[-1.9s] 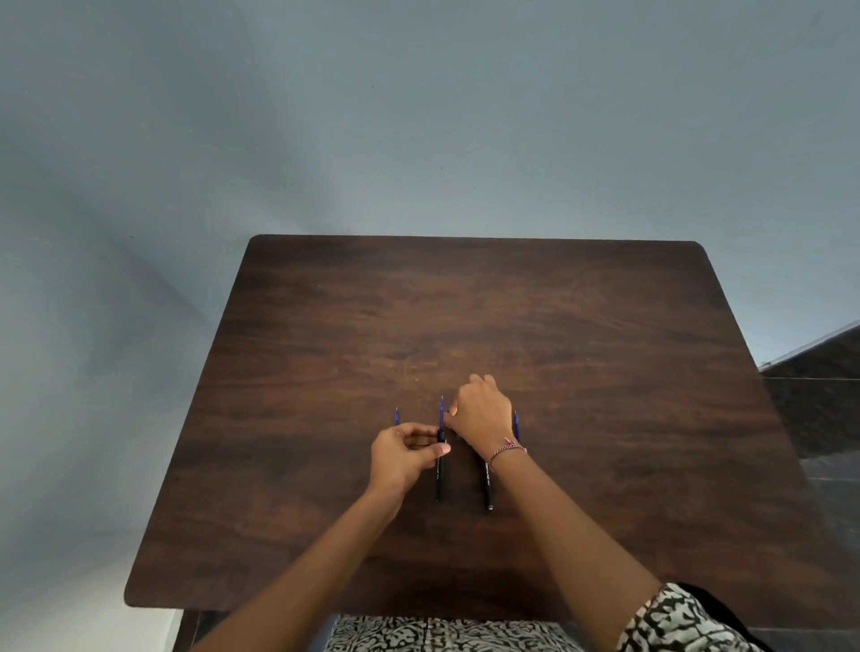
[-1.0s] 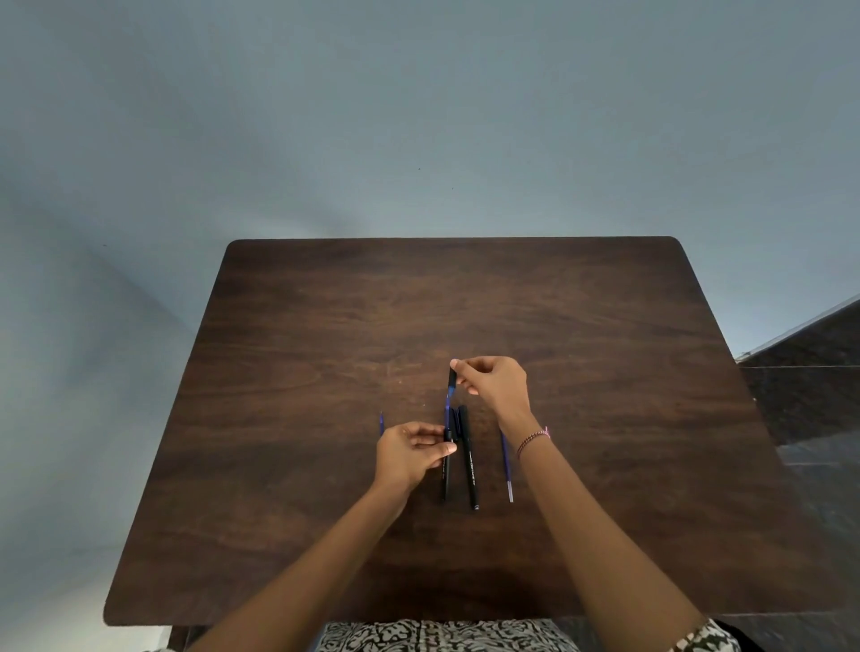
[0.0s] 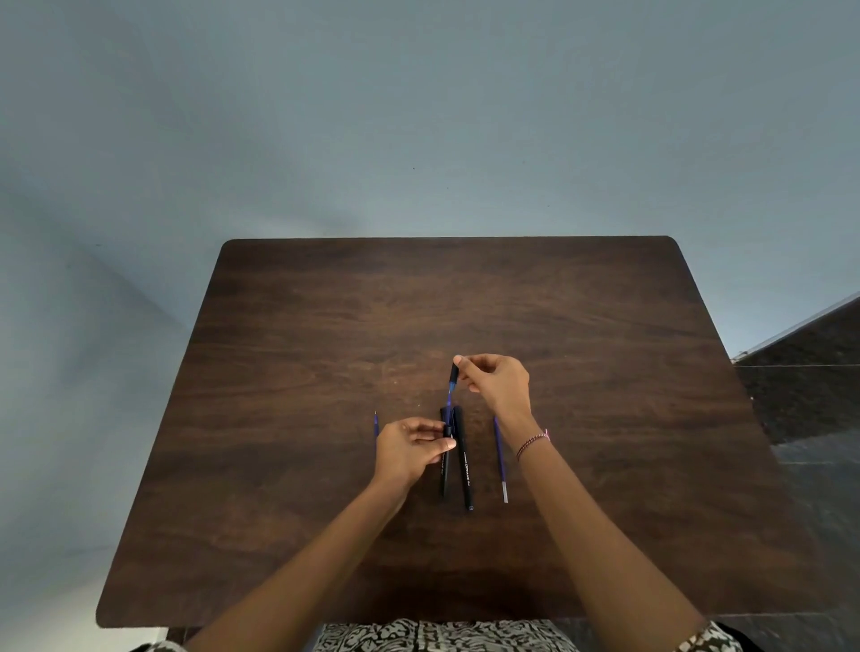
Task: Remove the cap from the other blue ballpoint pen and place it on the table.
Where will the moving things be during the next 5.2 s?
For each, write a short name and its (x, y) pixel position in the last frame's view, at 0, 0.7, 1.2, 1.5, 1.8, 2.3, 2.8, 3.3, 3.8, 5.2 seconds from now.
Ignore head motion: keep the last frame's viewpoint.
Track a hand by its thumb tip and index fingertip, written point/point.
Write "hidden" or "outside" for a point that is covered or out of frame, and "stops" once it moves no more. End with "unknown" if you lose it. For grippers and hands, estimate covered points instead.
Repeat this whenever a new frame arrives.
black pen barrel: (445, 461) (447, 457) (451, 454) (452, 451) (455, 452) (456, 455) (456, 455) (455, 449) (453, 446) (463, 454)
black and blue pen tip section: (454, 376) (450, 383) (454, 392) (454, 398) (458, 401) (458, 407) (460, 404) (458, 399) (458, 397) (467, 401)
left hand: (455, 444)/(448, 428) (456, 439)/(449, 422) (460, 438)/(454, 421) (460, 434)/(452, 417) (464, 437)/(455, 421) (464, 440)/(456, 423) (466, 439)/(459, 422) (465, 433)/(457, 417) (463, 429)/(454, 414) (469, 444)/(466, 433)
right hand: (455, 357)/(458, 364) (451, 366)/(454, 372) (452, 373)/(458, 379) (451, 383)/(457, 385) (457, 387)/(457, 384) (453, 392)/(450, 391) (458, 396)/(448, 397) (454, 397)/(449, 398) (443, 392)/(455, 398) (452, 402)/(458, 400)

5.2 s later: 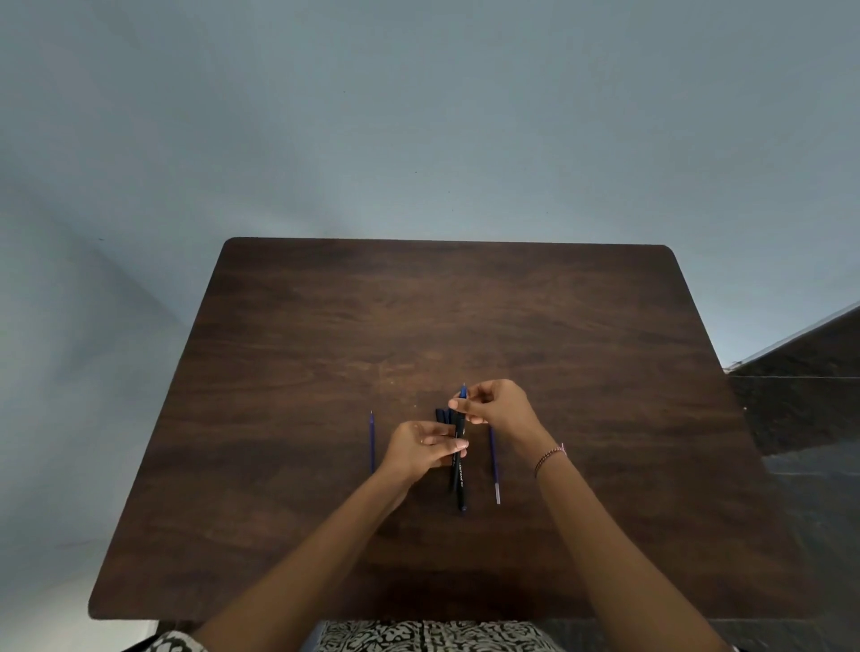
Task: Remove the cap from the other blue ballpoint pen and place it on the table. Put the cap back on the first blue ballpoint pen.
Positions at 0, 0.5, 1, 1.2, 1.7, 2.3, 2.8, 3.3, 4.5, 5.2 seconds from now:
black pen barrel: (457, 454) (457, 453) (448, 456) (443, 457) (428, 459) (422, 459) (437, 457) (443, 449) (446, 440) (460, 437)
black and blue pen tip section: (462, 402) (459, 402) (449, 403) (444, 404) (430, 408) (427, 408) (442, 407) (447, 404) hidden hidden
dark pen cap: (439, 415) (439, 415) (439, 415) (439, 415) (443, 425) (439, 412) (452, 369) (450, 376) (446, 388) (458, 383)
left hand: (464, 445)/(460, 433) (464, 447)/(460, 433) (454, 446)/(448, 435) (451, 448)/(442, 439) (436, 454)/(426, 443) (434, 452)/(425, 442) (448, 450)/(439, 439) (452, 445)/(444, 433) (454, 433)/(446, 423) (467, 426)/(458, 416)
right hand: (447, 402)/(453, 401) (449, 384)/(451, 404) (440, 399)/(444, 405) (435, 400)/(444, 410) (439, 410)/(459, 414) (435, 409)/(454, 415) (453, 363)/(453, 372) (451, 370)/(451, 378) (440, 420)/(446, 368) (451, 409)/(458, 360)

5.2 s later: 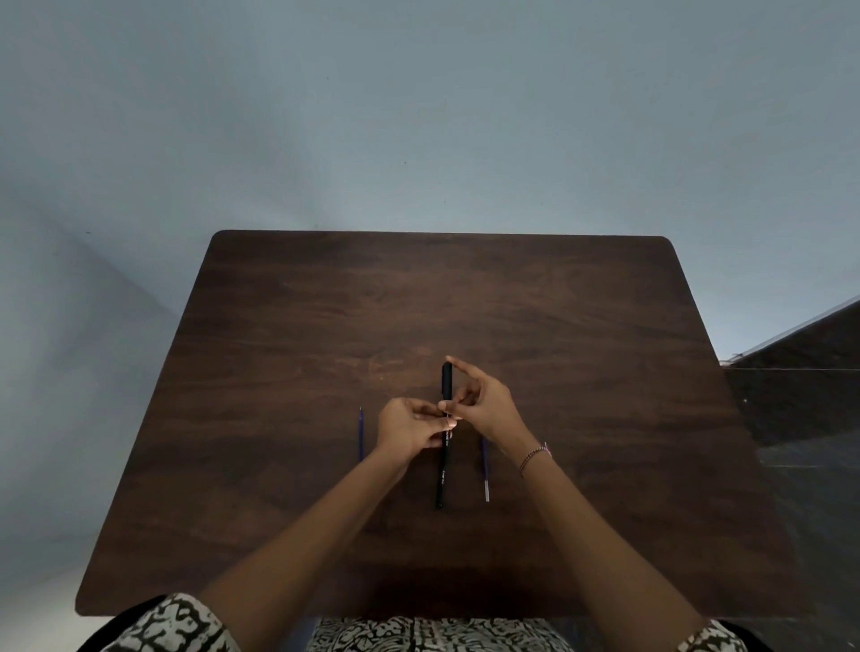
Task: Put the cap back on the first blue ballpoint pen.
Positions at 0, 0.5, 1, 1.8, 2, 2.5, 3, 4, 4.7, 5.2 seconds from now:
black pen barrel: (445, 437) (499, 440) (547, 454) (580, 466) (582, 467) (579, 468) (571, 466) stops
dark pen cap: (446, 380) (488, 388) (539, 403) (572, 417) (571, 418) (567, 417) stops
black pen barrel: (441, 479) (441, 479) (441, 479) (441, 479) (441, 479) (441, 479) (441, 479) (438, 459) (435, 460) (441, 456)
dark pen cap: (445, 420) (445, 420) (445, 420) (445, 420) (445, 420) (445, 420) (445, 420) (445, 415) (437, 407) (438, 393)
left hand: (455, 424)/(447, 414) (493, 427)/(491, 425) (540, 438)/(536, 437) (568, 457)/(575, 452) (569, 457)/(576, 451) (566, 458)/(574, 455) (538, 444)/(544, 443) (446, 436)/(439, 433) (441, 436)/(434, 430) (437, 430)/(437, 424)
right hand: (440, 406)/(448, 357) (486, 414)/(495, 400) (538, 429)/(546, 418) (572, 444)/(578, 432) (573, 443)/(578, 432) (569, 442)/(578, 436) (542, 411)/(546, 405) (444, 414)/(451, 402) (433, 396)/(429, 402) (435, 389)/(426, 397)

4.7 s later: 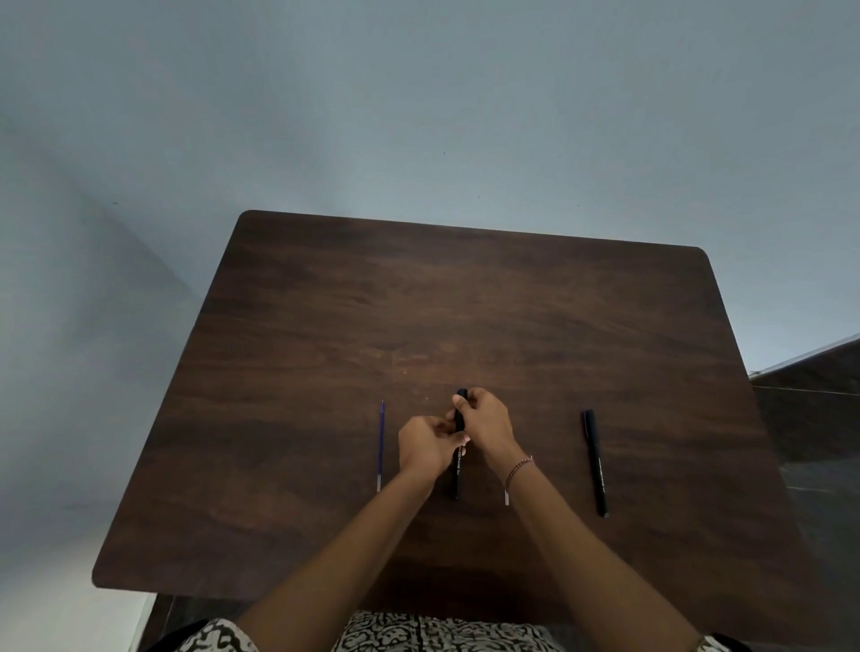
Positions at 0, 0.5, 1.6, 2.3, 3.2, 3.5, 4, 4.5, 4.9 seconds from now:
black pen barrel: (457, 460) (464, 456) hidden (460, 438) (451, 454) (450, 450) (450, 453) (444, 430) (451, 431)
dark pen cap: (461, 406) (463, 392) (473, 379) (464, 373) (467, 405) (470, 407) (478, 411) stops
black and blue pen tip section: hidden hidden hidden (460, 399) (452, 405) (455, 400) (457, 403) (462, 403) (460, 429)
left hand: (464, 436)/(456, 429) (461, 429)/(461, 424) (457, 401)/(463, 397) (457, 424)/(469, 415) (457, 441)/(451, 431) (461, 436)/(451, 427) (461, 436)/(454, 425) (454, 427)/(454, 419) (447, 429)/(446, 424)
right hand: (457, 395)/(453, 400) (460, 388)/(451, 394) (466, 382)/(452, 385) (458, 374)/(449, 372) (465, 400)/(472, 390) (442, 394)/(462, 404) (443, 406)/(459, 415) (454, 404)/(456, 407) (463, 424)/(466, 435)

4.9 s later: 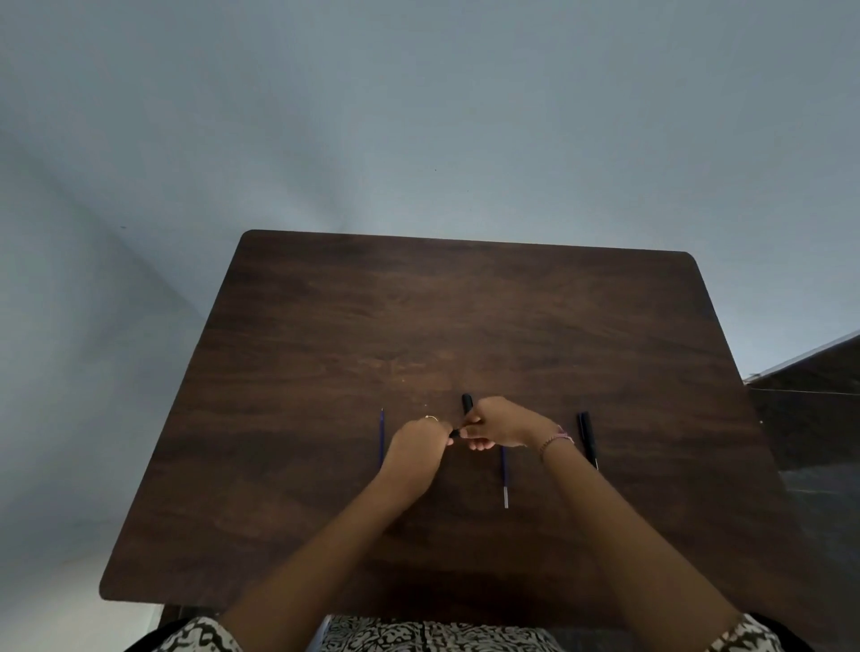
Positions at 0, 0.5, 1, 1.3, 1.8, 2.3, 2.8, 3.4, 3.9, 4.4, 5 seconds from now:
black pen barrel: (449, 434) (443, 422) (449, 412) (445, 409) (448, 419) (443, 445) (444, 451) (447, 453) (450, 454) (448, 441) (450, 435)
black and blue pen tip section: (458, 433) (456, 423) (474, 406) (471, 403) (463, 394) (456, 399) (454, 402) (454, 403) (455, 398) (457, 389) (457, 380)
left hand: (445, 434)/(444, 429) (434, 421)/(447, 423) (452, 415)/(446, 406) (448, 406)/(448, 396) (459, 419)/(450, 406) (459, 426)/(450, 414) (459, 432)/(450, 423) (461, 436)/(455, 426) (460, 434)/(451, 419) (459, 424)/(453, 410) (460, 417)/(453, 403)
right hand: (461, 428)/(464, 439) (457, 421)/(468, 441) (466, 414)/(469, 414) (458, 398)/(465, 409) (448, 389)/(470, 379) (438, 392)/(460, 383) (435, 398)/(458, 386) (438, 406)/(457, 390) (445, 401)/(456, 387) (444, 392)/(458, 376) (449, 386)/(462, 363)

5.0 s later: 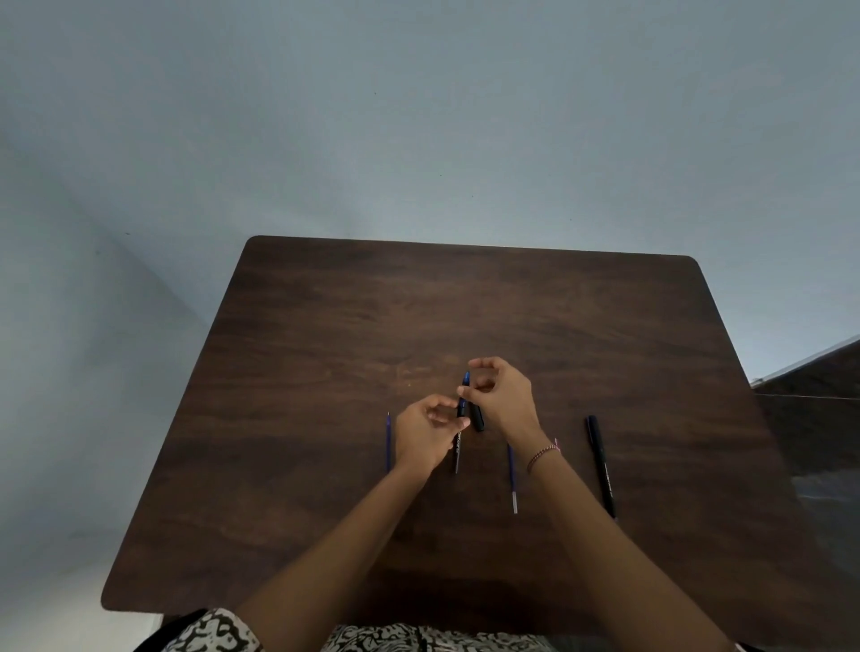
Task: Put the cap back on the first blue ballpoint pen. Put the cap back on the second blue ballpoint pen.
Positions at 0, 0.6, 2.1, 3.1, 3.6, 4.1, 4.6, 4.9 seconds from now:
black pen barrel: (458, 438) (464, 436) (452, 457) (455, 484) (462, 520) (467, 535) (463, 530) (466, 510)
black and blue pen tip section: (465, 383) (472, 369) (463, 427) (463, 427) (463, 427) (463, 427) (463, 427) hidden
blue ink refill: hidden (469, 393) (454, 400) (456, 397) (402, 435) (393, 457) stops
left hand: (469, 421)/(461, 407) (471, 418)/(468, 401) (459, 434)/(453, 420) (462, 462)/(454, 446) (471, 496)/(464, 481) (452, 490)/(451, 486) (449, 487)/(446, 479) (474, 491)/(466, 473)
right hand: (458, 389)/(470, 366) (472, 374)/(470, 353) (456, 400)/(461, 405) (458, 368)/(463, 373) (404, 411)/(413, 419) (396, 430)/(402, 438) (392, 433)/(402, 440) (430, 412)/(439, 421)

